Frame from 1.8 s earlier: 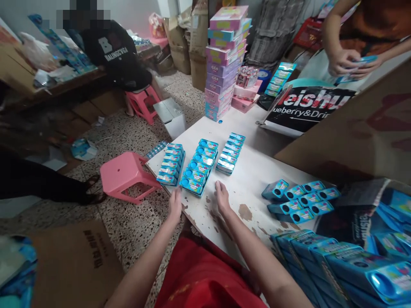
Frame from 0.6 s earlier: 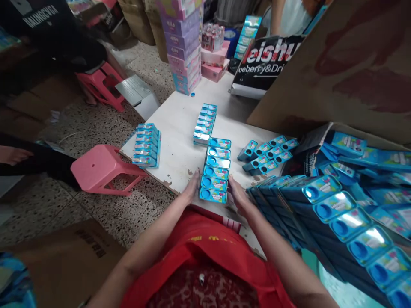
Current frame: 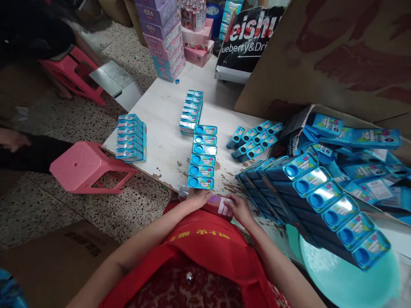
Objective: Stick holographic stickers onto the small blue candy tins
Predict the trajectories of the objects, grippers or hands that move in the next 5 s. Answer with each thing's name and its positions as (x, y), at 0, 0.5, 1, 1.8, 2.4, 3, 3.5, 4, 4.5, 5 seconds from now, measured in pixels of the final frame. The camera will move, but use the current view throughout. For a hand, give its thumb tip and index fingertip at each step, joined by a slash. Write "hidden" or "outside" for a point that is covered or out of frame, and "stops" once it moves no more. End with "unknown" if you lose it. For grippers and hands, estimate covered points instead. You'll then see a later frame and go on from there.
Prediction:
sticker backing strip: (215, 204) (213, 201) (211, 201) (197, 212) (197, 212) (197, 212) (197, 212) (209, 202) (210, 205) (203, 212)
holographic sticker: hidden hidden (218, 198) (204, 195) (192, 183) (195, 183) stops
holographic sticker: hidden hidden hidden hidden hidden hidden hidden hidden (212, 199) (213, 210)
left hand: (209, 195)/(211, 199) (207, 194)/(209, 195) (211, 192)/(209, 196) (196, 199)/(196, 204) (184, 183)/(181, 193) (196, 195)/(191, 176) (187, 163)/(189, 154) (208, 197)/(209, 201) (207, 193)/(209, 195) (209, 213)/(214, 204)
right hand: (226, 201)/(223, 200) (220, 203)/(215, 196) (217, 203)/(217, 206) (213, 193)/(216, 194) (201, 180)/(203, 183) (201, 180)/(217, 174) (222, 172)/(221, 160) (215, 200)/(212, 197) (214, 206)/(213, 203) (212, 211)/(219, 214)

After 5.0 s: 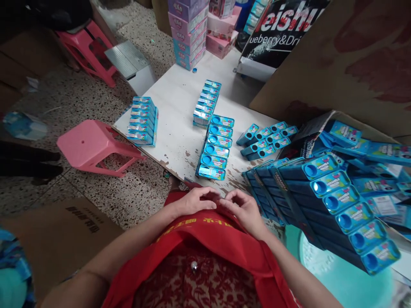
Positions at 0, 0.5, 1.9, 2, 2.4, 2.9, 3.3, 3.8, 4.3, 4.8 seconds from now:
sticker backing strip: (220, 192) (220, 192) (214, 189) (214, 189) (215, 196) (225, 200) (225, 195) (224, 194) (225, 196) (227, 201)
holographic sticker: (220, 200) (209, 161) stops
holographic sticker: hidden hidden hidden hidden hidden hidden hidden hidden (224, 193) (245, 198)
left hand: (216, 202)/(220, 195) (203, 156)/(205, 155) (209, 183)/(209, 185) (209, 183)/(209, 185) (209, 183)/(209, 186) (218, 187)/(216, 192) (222, 186)/(220, 190) (222, 185)/(220, 190) unknown
right hand: (221, 200)/(226, 205) (218, 159)/(219, 162) (216, 197)/(212, 190) (215, 197)/(212, 192) (220, 191)/(220, 190) (232, 194)/(232, 198) (229, 195)/(226, 188) (225, 195)/(225, 188) (227, 200)/(228, 200) (250, 201)/(253, 206)

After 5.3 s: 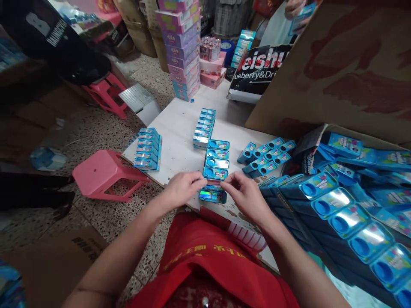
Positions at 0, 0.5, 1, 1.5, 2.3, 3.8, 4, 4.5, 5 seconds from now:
sticker backing strip: (232, 228) (232, 228) (232, 228) (228, 221) (229, 223) (228, 224) (228, 224) (225, 215) (224, 216)
holographic sticker: (214, 181) (210, 171) stops
holographic sticker: hidden hidden hidden hidden (228, 221) hidden (212, 162) stops
left hand: (207, 182)/(202, 191) (202, 171)/(198, 176) (198, 198)/(201, 195) (222, 209)/(221, 212) (227, 214)/(230, 214) (196, 172)/(199, 172) (203, 208)/(204, 213) (218, 208)/(218, 212) (219, 207)/(219, 212)
right hand: (222, 183)/(226, 188) (220, 171)/(226, 170) (233, 178)/(239, 178) (232, 218)/(228, 211) (231, 223)/(235, 228) unknown

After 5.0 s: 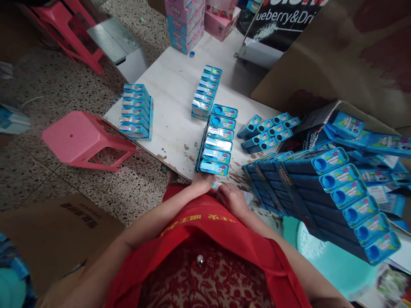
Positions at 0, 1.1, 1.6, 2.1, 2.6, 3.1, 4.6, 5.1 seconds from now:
sticker backing strip: (219, 187) (226, 194) (226, 194) (239, 194) (242, 196) (242, 196) (225, 191) (225, 191)
holographic sticker: (216, 185) (216, 118) stops
holographic sticker: hidden hidden hidden hidden (210, 183) (211, 182) (216, 114) (211, 43)
left hand: (214, 179)/(213, 183) (207, 120)/(209, 116) (192, 153)/(195, 153) (208, 176)/(207, 180) (208, 176)/(207, 179) (208, 176)/(208, 180) (211, 105)/(212, 102) (204, 131)/(208, 123)
right hand: (219, 192)/(219, 195) (224, 121)/(231, 118) (241, 137)/(247, 136) (214, 186)/(210, 182) (212, 189)/(211, 183) (213, 190)/(212, 193) (229, 105)/(239, 98) unknown

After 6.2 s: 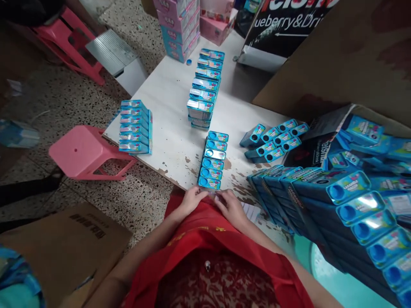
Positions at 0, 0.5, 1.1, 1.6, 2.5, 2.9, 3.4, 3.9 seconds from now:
sticker backing strip: (244, 210) (243, 213) (240, 212) (216, 203) (211, 204) (211, 204) (245, 217) (241, 210)
holographic sticker: hidden (206, 194) (209, 195) (211, 204) (205, 183) stops
left hand: (206, 194)/(205, 195) (205, 191)/(206, 191) (206, 190)/(207, 190) (202, 190)/(204, 190) (199, 179)/(201, 176) (203, 187)/(201, 175) (205, 192)/(204, 197) (204, 188)/(205, 189)
right hand: (217, 199)/(215, 195) (212, 203)/(208, 194) (212, 207)/(209, 200) (212, 207)/(215, 211) (212, 181)/(215, 184) (212, 182)/(224, 176) (212, 200)/(211, 195) (208, 206)/(206, 192)

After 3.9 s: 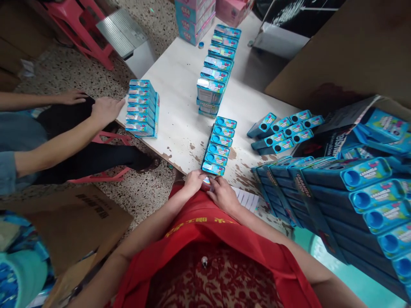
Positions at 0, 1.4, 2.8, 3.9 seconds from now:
sticker backing strip: (242, 198) (216, 190) (241, 198) (213, 191)
holographic sticker: (207, 181) (211, 157) stops
left hand: (206, 175)/(207, 176) (205, 154)/(208, 151) (203, 176)/(203, 183) (204, 183)/(204, 188)
right hand: (209, 192)/(208, 179) (217, 157)/(220, 159) (207, 189)/(204, 180) (210, 178)/(214, 181)

